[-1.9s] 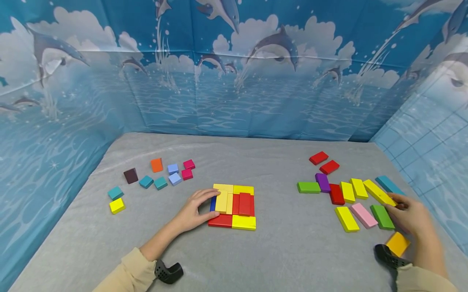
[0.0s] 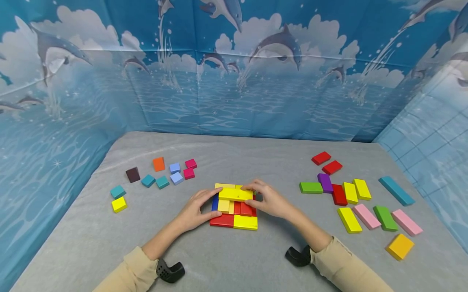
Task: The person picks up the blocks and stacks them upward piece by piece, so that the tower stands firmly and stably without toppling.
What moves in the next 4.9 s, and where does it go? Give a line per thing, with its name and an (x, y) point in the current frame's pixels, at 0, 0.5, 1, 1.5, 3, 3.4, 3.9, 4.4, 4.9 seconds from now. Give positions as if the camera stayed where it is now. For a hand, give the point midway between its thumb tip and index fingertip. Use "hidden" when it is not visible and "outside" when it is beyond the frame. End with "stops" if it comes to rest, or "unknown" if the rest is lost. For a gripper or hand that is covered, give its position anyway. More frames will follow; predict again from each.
long teal block: (396, 191) (396, 191) (396, 191) (396, 191) (360, 175) (293, 180) (241, 204) (237, 204) (236, 204)
right hand: (250, 196) (253, 196) (321, 171) (394, 182) (378, 181) (313, 185) (261, 207) (254, 210) (254, 206)

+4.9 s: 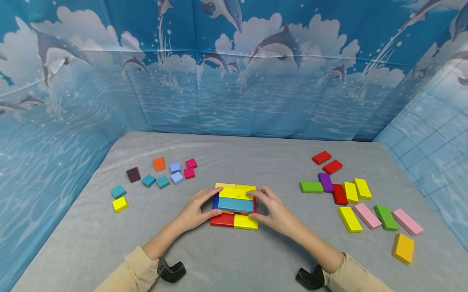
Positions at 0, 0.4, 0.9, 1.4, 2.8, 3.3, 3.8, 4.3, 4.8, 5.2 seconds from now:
purple block: (326, 182) (326, 182) (326, 182) (325, 179) (252, 193) (234, 197) stops
green block: (312, 187) (312, 187) (312, 187) (312, 187) (312, 187) (312, 187) (312, 187) (307, 188) (308, 188) (302, 190)
right hand: (255, 206) (255, 202) (256, 201) (319, 177) (260, 193) (241, 199) (248, 193) (307, 184) (311, 189) (309, 191)

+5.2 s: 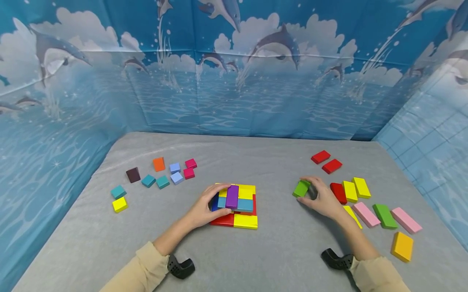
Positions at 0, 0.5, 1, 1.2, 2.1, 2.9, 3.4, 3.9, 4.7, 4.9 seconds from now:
green block: (301, 189) (284, 186) (243, 198) stops
red block: (339, 192) (339, 192) (339, 192) (339, 192) (339, 192) (336, 192) (323, 192) (260, 185) (238, 187) (237, 187)
right hand: (308, 190) (292, 188) (251, 198) (249, 198) (268, 185) (340, 194) (329, 192) (270, 187) (246, 188) (245, 189)

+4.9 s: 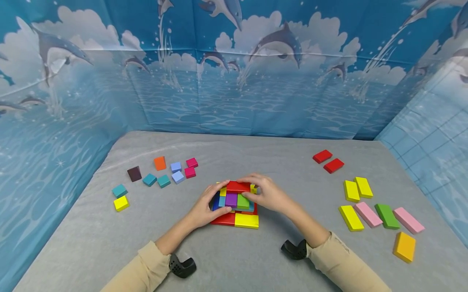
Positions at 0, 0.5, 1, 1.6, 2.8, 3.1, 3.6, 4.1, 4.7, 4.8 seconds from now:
red block: (333, 165) (333, 165) (333, 165) (330, 168) (251, 193) (241, 199) (238, 198) stops
right hand: (246, 189) (255, 182) (328, 158) (339, 166) (262, 195) (251, 202) (249, 199) (251, 195) stops

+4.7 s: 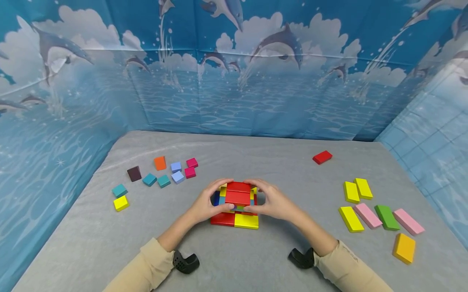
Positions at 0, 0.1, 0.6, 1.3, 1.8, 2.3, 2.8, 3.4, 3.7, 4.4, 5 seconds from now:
red block: (322, 157) (322, 157) (322, 157) (320, 160) (308, 162) (256, 183) (242, 186) stops
short yellow block: (352, 192) (352, 192) (352, 192) (352, 192) (352, 192) (352, 192) (352, 192) (352, 192) (352, 192) (352, 191) (333, 192)
right hand: (251, 195) (251, 195) (306, 159) (331, 159) (317, 163) (269, 185) (253, 188) (250, 188) (267, 178) (351, 189) (343, 194)

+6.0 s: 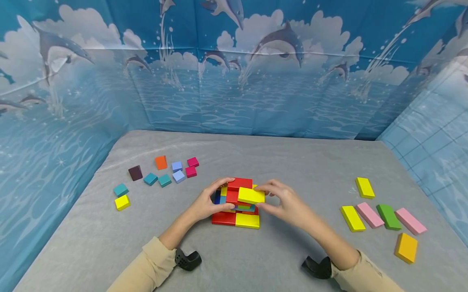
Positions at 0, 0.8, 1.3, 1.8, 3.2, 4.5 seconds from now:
short yellow block: (252, 195) (240, 195) stops
short yellow block: (365, 187) (365, 187) (365, 187) (365, 187) (342, 183) (247, 180)
right hand: (263, 199) (252, 198) (252, 198) (319, 170) (350, 184) (256, 183)

